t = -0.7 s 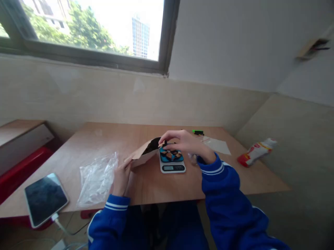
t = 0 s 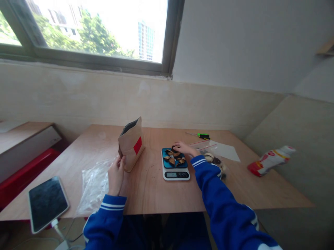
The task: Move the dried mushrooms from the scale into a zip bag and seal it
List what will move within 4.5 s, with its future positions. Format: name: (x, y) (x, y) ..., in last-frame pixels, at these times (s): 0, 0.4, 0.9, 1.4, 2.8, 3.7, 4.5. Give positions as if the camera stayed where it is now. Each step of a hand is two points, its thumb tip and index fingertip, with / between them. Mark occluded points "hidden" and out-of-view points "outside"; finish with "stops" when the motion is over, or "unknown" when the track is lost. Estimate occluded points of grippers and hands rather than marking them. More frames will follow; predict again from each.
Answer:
small clear zip bag: hidden hidden (103, 176) (106, 176) (157, 164) (161, 163) (156, 164)
left hand: (124, 157)/(126, 157) (124, 162)/(121, 157) (117, 177)/(116, 174) (117, 178)/(115, 179) (149, 164)/(146, 166) (157, 165)/(155, 167) (151, 165)/(149, 168)
right hand: (172, 149)/(172, 148) (182, 147)/(178, 142) (206, 178)/(199, 175) (205, 182)/(197, 180) (178, 164)/(176, 156) (164, 157)/(162, 152) (171, 162)/(167, 157)

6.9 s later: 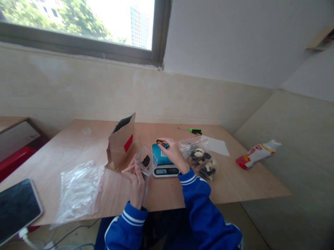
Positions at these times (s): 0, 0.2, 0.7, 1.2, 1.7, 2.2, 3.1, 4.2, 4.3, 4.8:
small clear zip bag: (146, 164) (146, 164) (145, 166) (146, 168) (144, 169) (151, 171) (152, 186) (161, 187) stops
dried mushroom pieces: (162, 144) (147, 162) (146, 165) (147, 166) (146, 168) (152, 174) (151, 190) (161, 192) stops
left hand: (138, 165)/(135, 169) (138, 165)/(136, 169) (136, 167)/(134, 171) (136, 168)/(134, 172) (137, 171)/(134, 175) (138, 178)/(137, 175) (134, 175)/(136, 176) (140, 173)/(142, 178) (141, 171)/(143, 174) (139, 173)/(142, 176)
right hand: (159, 145)/(157, 141) (156, 147)/(153, 140) (166, 153)/(165, 148) (167, 148)/(166, 145) (160, 169)/(154, 161) (165, 177)/(160, 178) (175, 174)/(175, 167) (181, 171)/(175, 174) (179, 172)/(175, 173) (184, 174)/(178, 173)

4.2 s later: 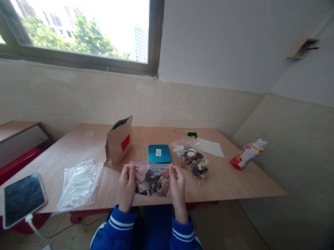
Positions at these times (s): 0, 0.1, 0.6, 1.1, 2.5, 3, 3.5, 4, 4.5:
dried mushroom pieces: (152, 184) (152, 182) (153, 182) (153, 176) (150, 181) (151, 183) stops
left hand: (133, 166)/(135, 172) (134, 164)/(136, 168) (132, 166)/(135, 170) (130, 162)/(136, 166) (136, 168)/(137, 170) (137, 168)/(137, 172) (138, 171)/(138, 171) (143, 173)/(143, 173) (141, 172)/(140, 174)
right hand: (171, 166)/(166, 169) (169, 167)/(166, 168) (173, 168)/(168, 168) (172, 162)/(167, 162) (166, 168)/(160, 171) (166, 169)/(162, 172) (161, 171)/(160, 173) (163, 171)/(162, 174) (158, 175)/(158, 173)

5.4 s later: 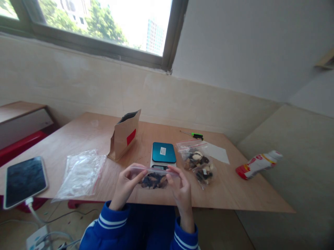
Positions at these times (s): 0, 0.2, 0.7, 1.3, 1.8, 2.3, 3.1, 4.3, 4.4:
small clear zip bag: (154, 178) (151, 179) (152, 181) (151, 181) (153, 182) (152, 182) (152, 185) stops
dried mushroom pieces: (154, 181) (151, 182) (153, 183) (152, 184) (153, 185) (152, 184) (153, 188) stops
right hand: (167, 174)/(167, 167) (164, 175)/(163, 173) (166, 173)/(163, 177) (160, 174)/(159, 176) (161, 173)/(160, 176) (160, 174)/(159, 177) (161, 174)/(159, 179) (156, 176)/(155, 178) (157, 177)/(154, 177)

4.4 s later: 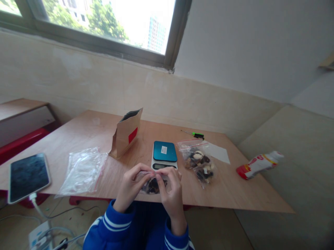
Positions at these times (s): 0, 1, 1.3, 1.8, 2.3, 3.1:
left hand: (152, 173)/(151, 174) (154, 175)/(155, 175) (149, 173)/(150, 173) (147, 172)/(148, 173) (143, 170)/(148, 172) (136, 168)/(138, 175)
right hand: (159, 175)/(156, 175) (163, 173)/(159, 176) (157, 172)/(156, 173) (158, 173)/(155, 175) (158, 172)/(154, 173) (158, 177)/(151, 182)

